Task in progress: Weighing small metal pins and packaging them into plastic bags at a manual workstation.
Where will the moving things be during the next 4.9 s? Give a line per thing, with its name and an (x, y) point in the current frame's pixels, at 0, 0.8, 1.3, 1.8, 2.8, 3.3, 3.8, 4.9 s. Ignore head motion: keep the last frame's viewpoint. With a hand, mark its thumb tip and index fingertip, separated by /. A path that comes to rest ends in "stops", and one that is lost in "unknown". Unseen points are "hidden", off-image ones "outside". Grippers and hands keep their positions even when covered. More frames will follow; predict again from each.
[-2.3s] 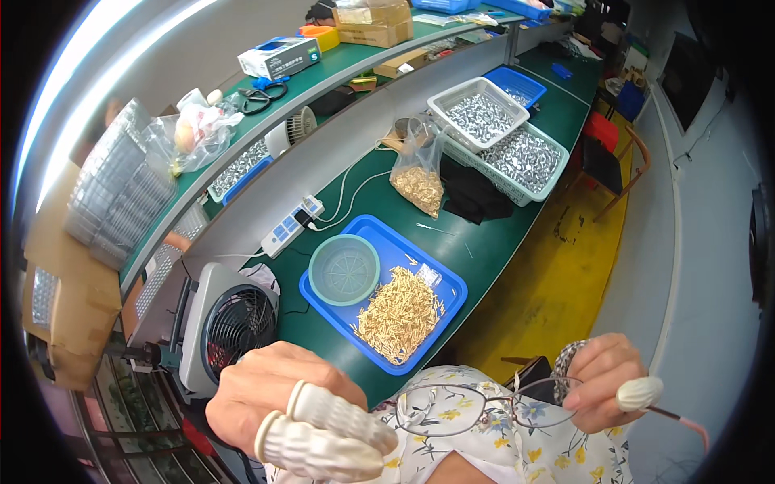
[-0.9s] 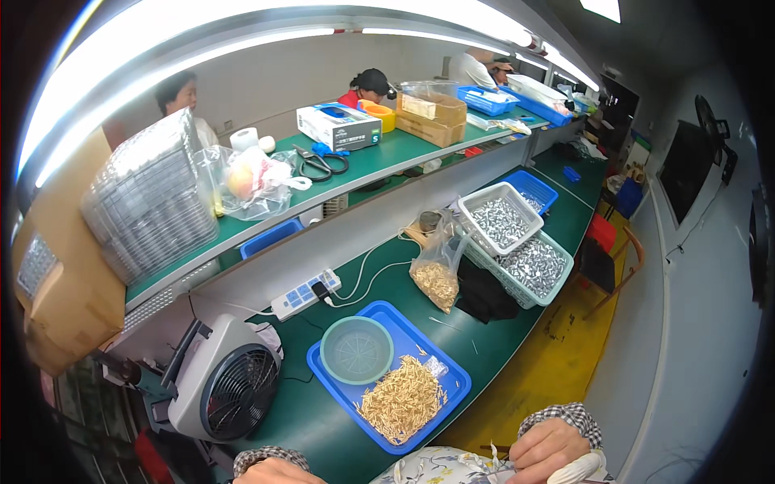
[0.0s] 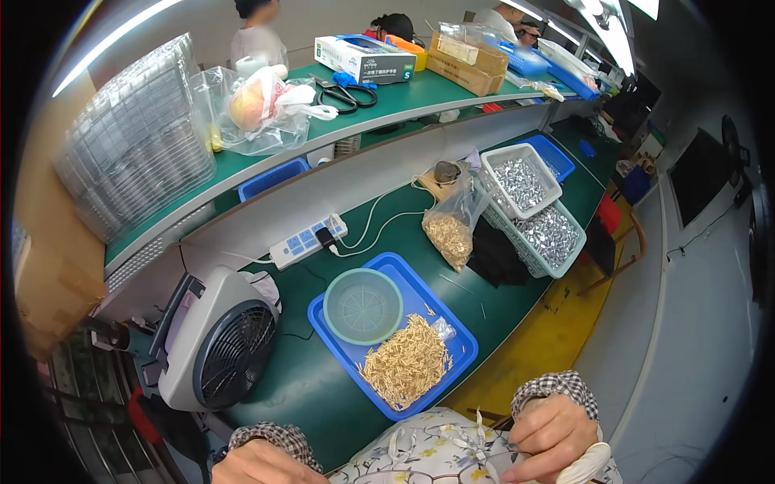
thin-framed eyeglasses: (448, 479) outside outside outside hidden hidden hidden hidden
right hand: (533, 483)/(519, 478) outside outside outside/(551, 476) outside outside outside/(661, 471) (505, 321)/(503, 320)

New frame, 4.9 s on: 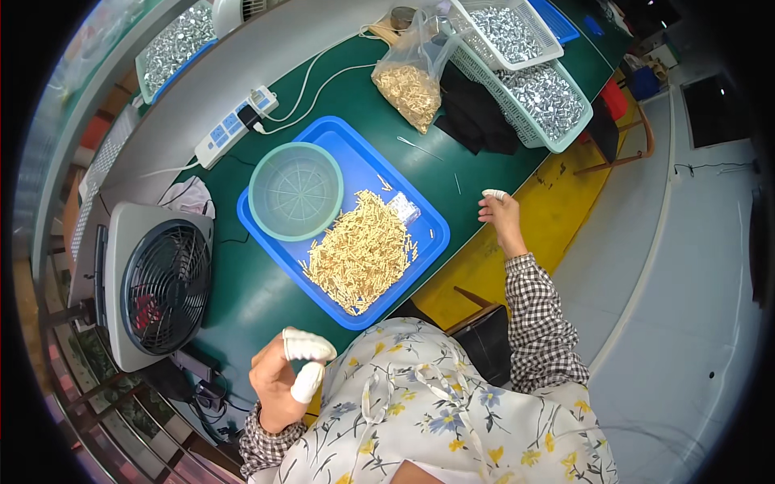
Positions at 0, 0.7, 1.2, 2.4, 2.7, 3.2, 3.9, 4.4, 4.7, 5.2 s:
small plastic packet with white label: (403, 209) (403, 209) (403, 209) (393, 186) (391, 179) (431, 42) (441, 14) (406, 53) (378, 73) (372, 63)
long metal needle with looped end: (418, 146) (418, 146) (413, 145) (458, 180) (453, 170) (476, 180) (488, 182) (475, 185) (467, 188) (465, 190)
left hand: (309, 349)/(309, 331) (299, 293)/(299, 289) (310, 293)/(303, 286) (406, 221)/(406, 217) (384, 185)/(382, 185) (417, 44)/(416, 45) (430, 19)/(434, 18) (401, 60)/(412, 54) (380, 80)/(387, 73) (374, 77)/(381, 75)
right hand: (487, 195)/(485, 193) (492, 261)/(491, 264) (434, 157)/(437, 158) (459, 202)/(461, 204) (453, 197)/(454, 198) (471, 205)/(473, 207) (481, 209)/(482, 211) unknown

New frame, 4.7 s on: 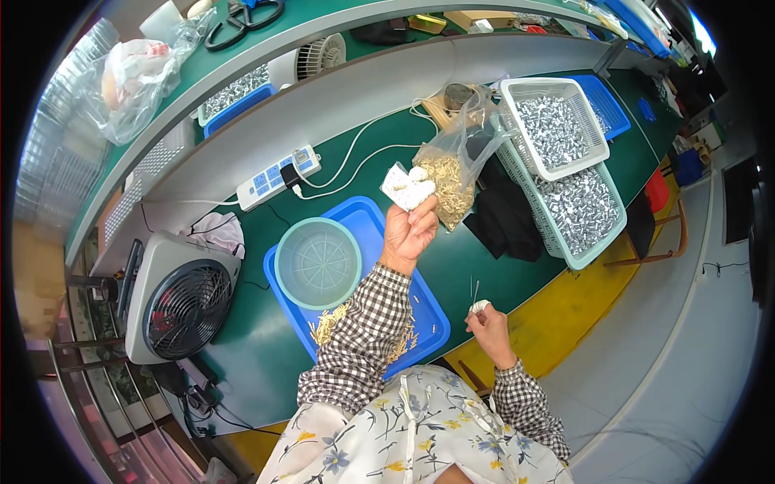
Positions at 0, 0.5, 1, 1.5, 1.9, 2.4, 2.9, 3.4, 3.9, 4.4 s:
small plastic packet with white label: (403, 186) (397, 177) (420, 161) (477, 119) hidden hidden hidden hidden hidden hidden
long metal needle with looped end: (475, 296) (472, 297) (475, 294) (484, 298) (497, 295) (489, 298) (447, 250) (437, 246) stops
left hand: (408, 186)/(416, 181) (403, 183)/(409, 184) (419, 161)/(432, 161) (462, 111)/(470, 105) (479, 118)/(472, 105) (416, 193)/(418, 176) (354, 341)/(354, 332) (363, 353)/(365, 343) (345, 355)/(345, 348) (310, 352)/(302, 343)
right hand: (471, 316)/(472, 317) (468, 318)/(469, 319) (470, 315)/(472, 315) (476, 318)/(476, 313) (484, 306)/(480, 302) (483, 310)/(480, 309) (451, 267)/(457, 265) (483, 290)/(489, 289) (479, 283)/(480, 284) (481, 281)/(482, 282)

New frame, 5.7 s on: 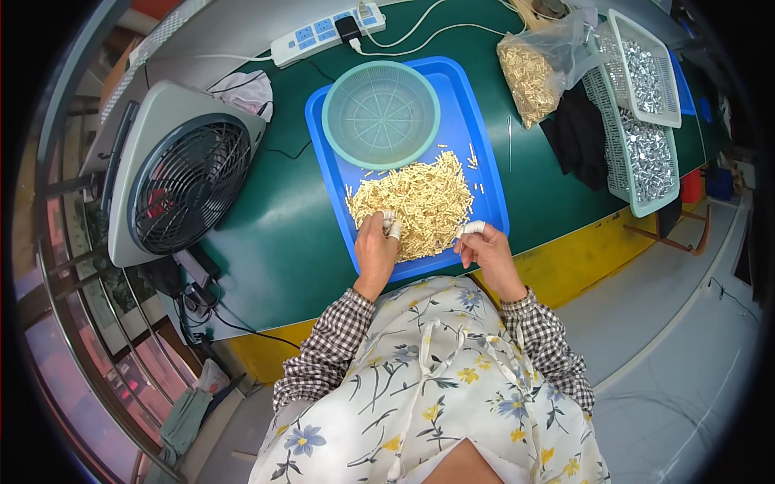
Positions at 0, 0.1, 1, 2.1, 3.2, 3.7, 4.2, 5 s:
short thin metal rod: (455, 242) (450, 245) (442, 245) (420, 246) (420, 245) (420, 245) (420, 245) hidden
right hand: (465, 236)/(462, 238) (460, 239)/(457, 242) (452, 241)/(446, 242) (431, 255)/(433, 246) (431, 258)/(436, 254) (432, 257)/(439, 259) (435, 257)/(435, 250) (430, 254)/(431, 249)

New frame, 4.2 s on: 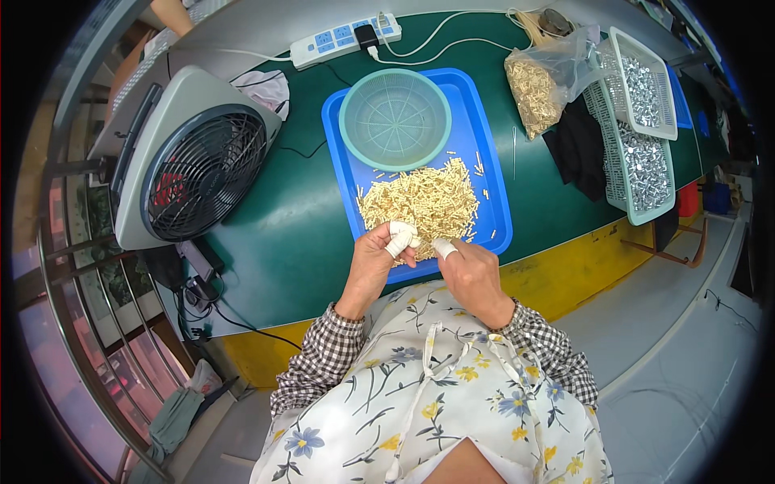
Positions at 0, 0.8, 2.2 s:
left hand: (407, 238)/(414, 236) (416, 243)/(424, 236) (399, 212)/(408, 197)

